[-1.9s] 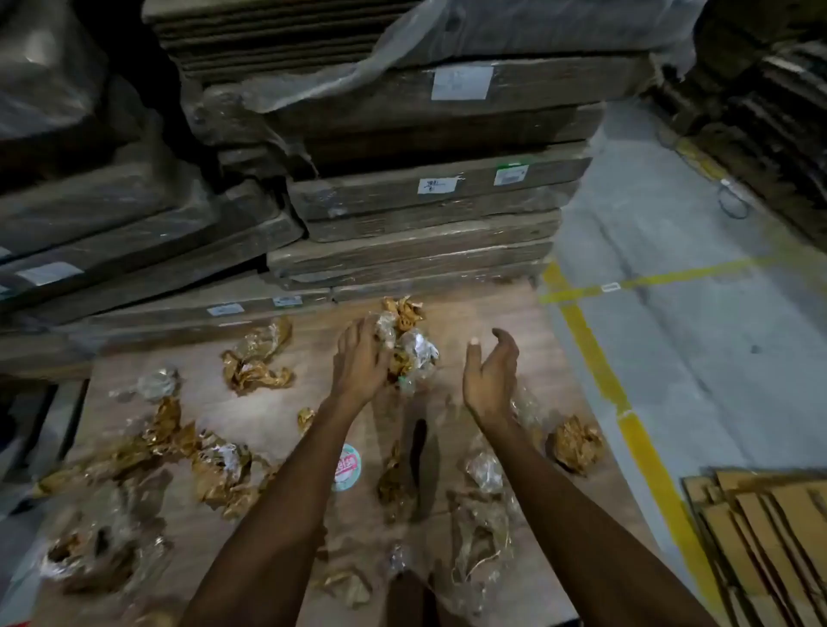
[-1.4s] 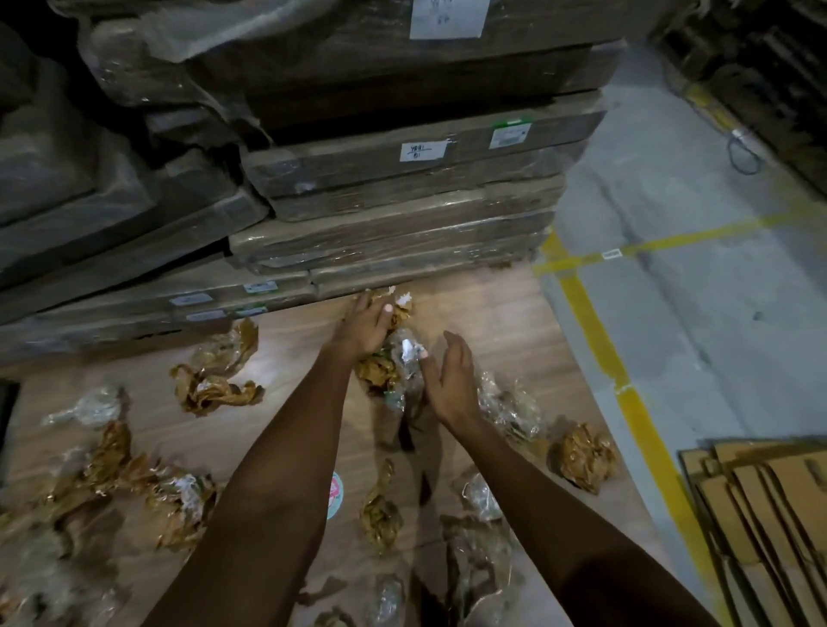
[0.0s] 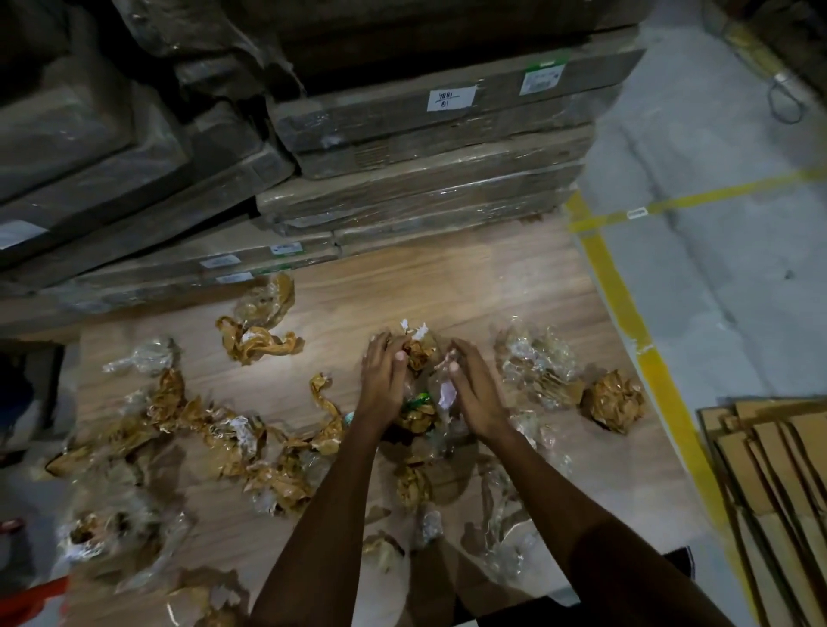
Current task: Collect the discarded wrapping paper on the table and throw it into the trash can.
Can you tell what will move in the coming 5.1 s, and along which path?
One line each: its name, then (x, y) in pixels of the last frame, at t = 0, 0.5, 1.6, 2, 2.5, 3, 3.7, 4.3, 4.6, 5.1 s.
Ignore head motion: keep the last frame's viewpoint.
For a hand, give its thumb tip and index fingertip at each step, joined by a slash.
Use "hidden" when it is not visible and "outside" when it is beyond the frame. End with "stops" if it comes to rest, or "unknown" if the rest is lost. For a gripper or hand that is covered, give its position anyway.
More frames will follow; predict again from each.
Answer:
crumpled brown, white and green wrapper bunch: (424, 381) (419, 356) (524, 522) outside outside (723, 599) (635, 555) (722, 618) hidden hidden
left hand: (398, 349)/(407, 337) (403, 357)/(405, 349) (531, 492)/(519, 462) outside outside (711, 541)/(720, 568) (636, 524)/(627, 533) (712, 619)/(703, 624) outside (602, 582)/(612, 582)
right hand: (449, 359)/(449, 340) (426, 363)/(435, 344) (558, 524)/(552, 484) outside/(760, 610) outside (750, 589)/(757, 588) (654, 560)/(647, 554) outside/(717, 620) outside (685, 582)/(662, 563)

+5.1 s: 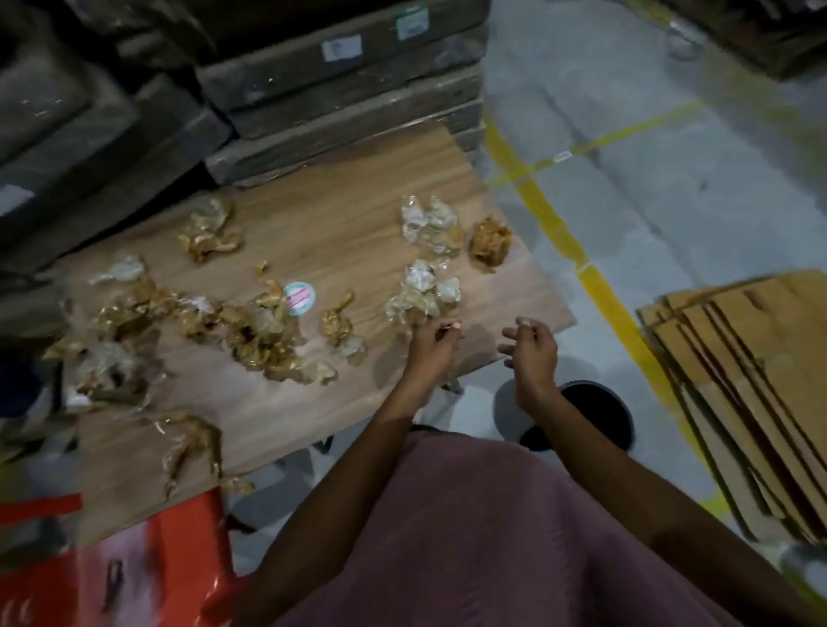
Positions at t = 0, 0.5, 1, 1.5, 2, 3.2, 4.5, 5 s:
clear plastic and brown paper ball bunch: (433, 265) (433, 265) (437, 271) (432, 254) (427, 257) (417, 277) (499, 291) (596, 345)
left hand: (458, 326)/(465, 325) (386, 313)/(391, 307) (437, 345)/(403, 275) (427, 303)/(405, 255) (426, 278)/(371, 264) (392, 249)/(387, 243) (470, 212)/(484, 215) (649, 275)/(647, 282)
right hand: (525, 324)/(515, 324) (441, 294)/(444, 288) (444, 297)/(466, 270) (458, 247)/(463, 218) (454, 247)/(456, 215) (424, 243)/(419, 239) (525, 253)/(496, 251) (686, 322)/(638, 314)

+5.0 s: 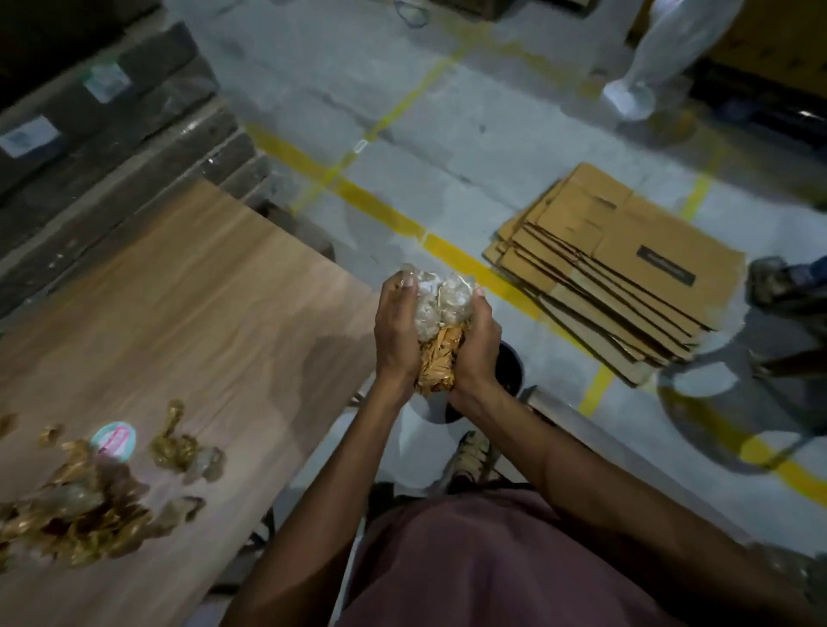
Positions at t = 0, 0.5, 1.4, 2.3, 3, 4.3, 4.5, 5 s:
clear plastic and brown paper ball bunch: (439, 326) (508, 354) (482, 370) (473, 381) stops
crumpled brown wrapping strip bunch: (78, 504) (78, 504) (78, 504) (78, 504) (78, 504) (78, 504) (85, 501) (114, 496)
left hand: (415, 275)/(424, 275) (506, 312)/(496, 319) (459, 344)/(473, 356) (463, 354)/(470, 364) (345, 369)/(356, 367) outside outside (79, 603)/(62, 588)
right hand: (470, 294)/(439, 300) (531, 339)/(502, 343) (515, 358)/(499, 364) (493, 355)/(481, 353) (404, 315)/(385, 321) (47, 574)/(57, 529) (70, 570)/(69, 527) (92, 547)/(125, 484)

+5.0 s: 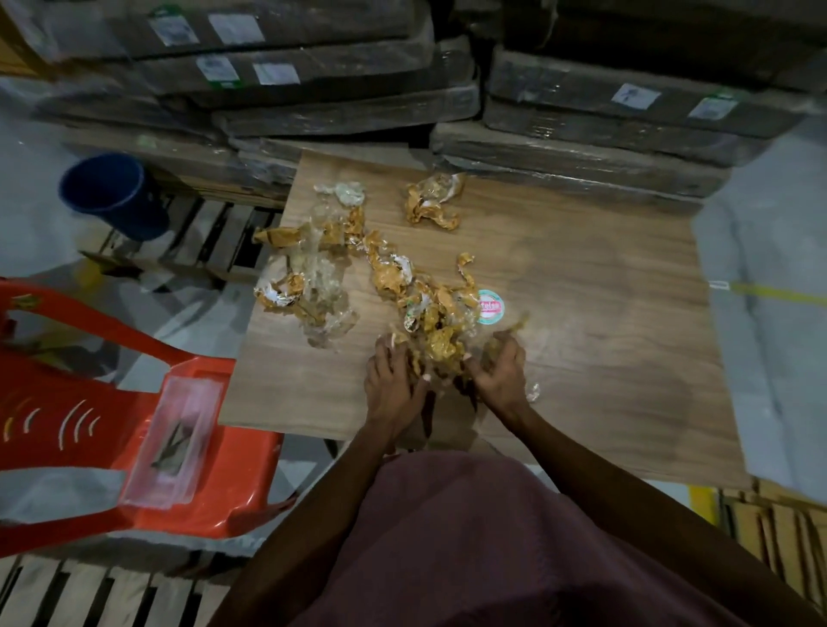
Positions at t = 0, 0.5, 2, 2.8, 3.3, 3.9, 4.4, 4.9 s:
crumpled brown wrapping strip bunch: (437, 323) (450, 318) (461, 334) (476, 314) (492, 274) (484, 311) (460, 370) (479, 355)
left hand: (427, 374)/(404, 346) (424, 312)/(408, 295) (465, 311)/(457, 300) (483, 284)/(486, 269) (501, 236)/(507, 239) (494, 288)/(482, 276) (458, 334)/(454, 314) (475, 343)/(477, 333)
right hand: (464, 357)/(490, 342) (504, 345)/(535, 336) (458, 356)/(498, 332) (491, 308)/(500, 300) (517, 247)/(513, 240) (502, 306)/(505, 293) (488, 355)/(492, 338) (496, 348)/(497, 335)

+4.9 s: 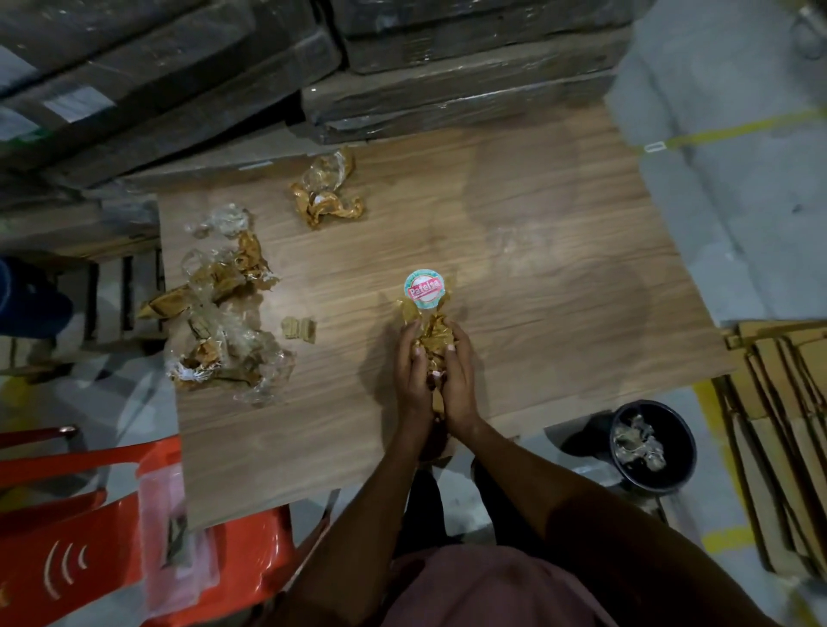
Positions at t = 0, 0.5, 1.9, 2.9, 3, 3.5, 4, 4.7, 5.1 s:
crumpled brown wrapping strip bunch: (434, 346) (529, 317) (730, 448) (623, 443) (620, 440) (623, 442) (623, 442) (623, 442) hidden
left hand: (422, 342)/(422, 328) (509, 290)/(519, 273) (765, 422)/(756, 431) (617, 442)/(635, 438) (617, 439)/(632, 433) (688, 434)/(685, 422) outside (609, 361)/(626, 351) (324, 378)/(328, 362)
right hand: (445, 342)/(443, 323) (572, 316)/(552, 289) (783, 454)/(772, 454) (628, 462)/(650, 446) (631, 459)/(649, 442) (677, 453)/(687, 452) outside (715, 342)/(684, 334) (426, 348)/(413, 345)

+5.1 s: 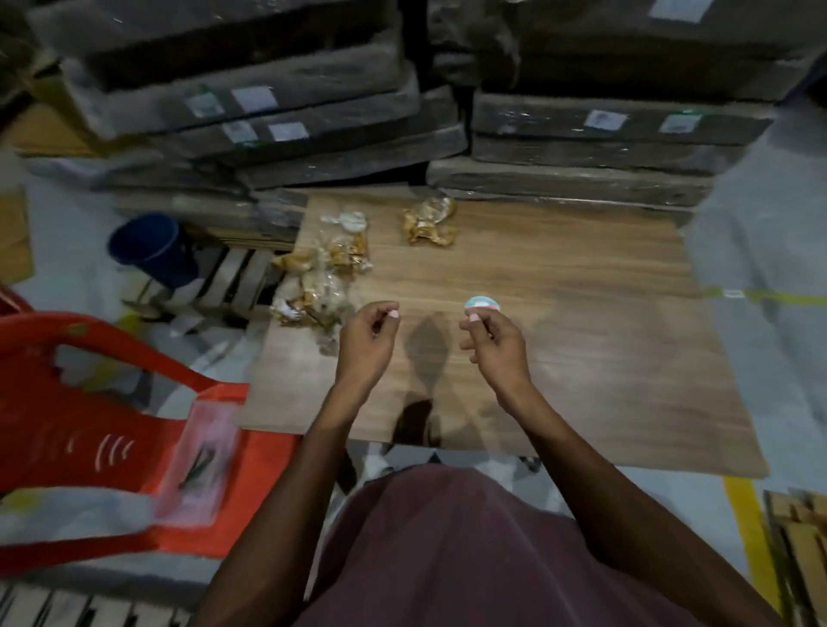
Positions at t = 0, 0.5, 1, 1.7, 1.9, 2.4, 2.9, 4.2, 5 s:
clear film and brown wrapper bunch: (317, 291) (318, 289) (330, 301) (367, 298) (367, 305) (370, 319) (383, 323) (414, 255) (709, 359)
left hand: (393, 313)/(399, 307) (328, 318)/(297, 280) (345, 317)/(303, 282) (343, 254)/(315, 235) (338, 258)/(321, 250) (341, 298)/(340, 300) (356, 290)/(356, 294) (393, 234)/(380, 212) (728, 330)/(733, 324)
right hand: (473, 319)/(463, 316) (385, 321)/(396, 305) (362, 323)/(381, 299) (375, 291)/(415, 270) (362, 326)/(400, 289) (369, 362)/(402, 303) (376, 339)/(403, 313) (404, 228)/(407, 241) (758, 354)/(704, 334)

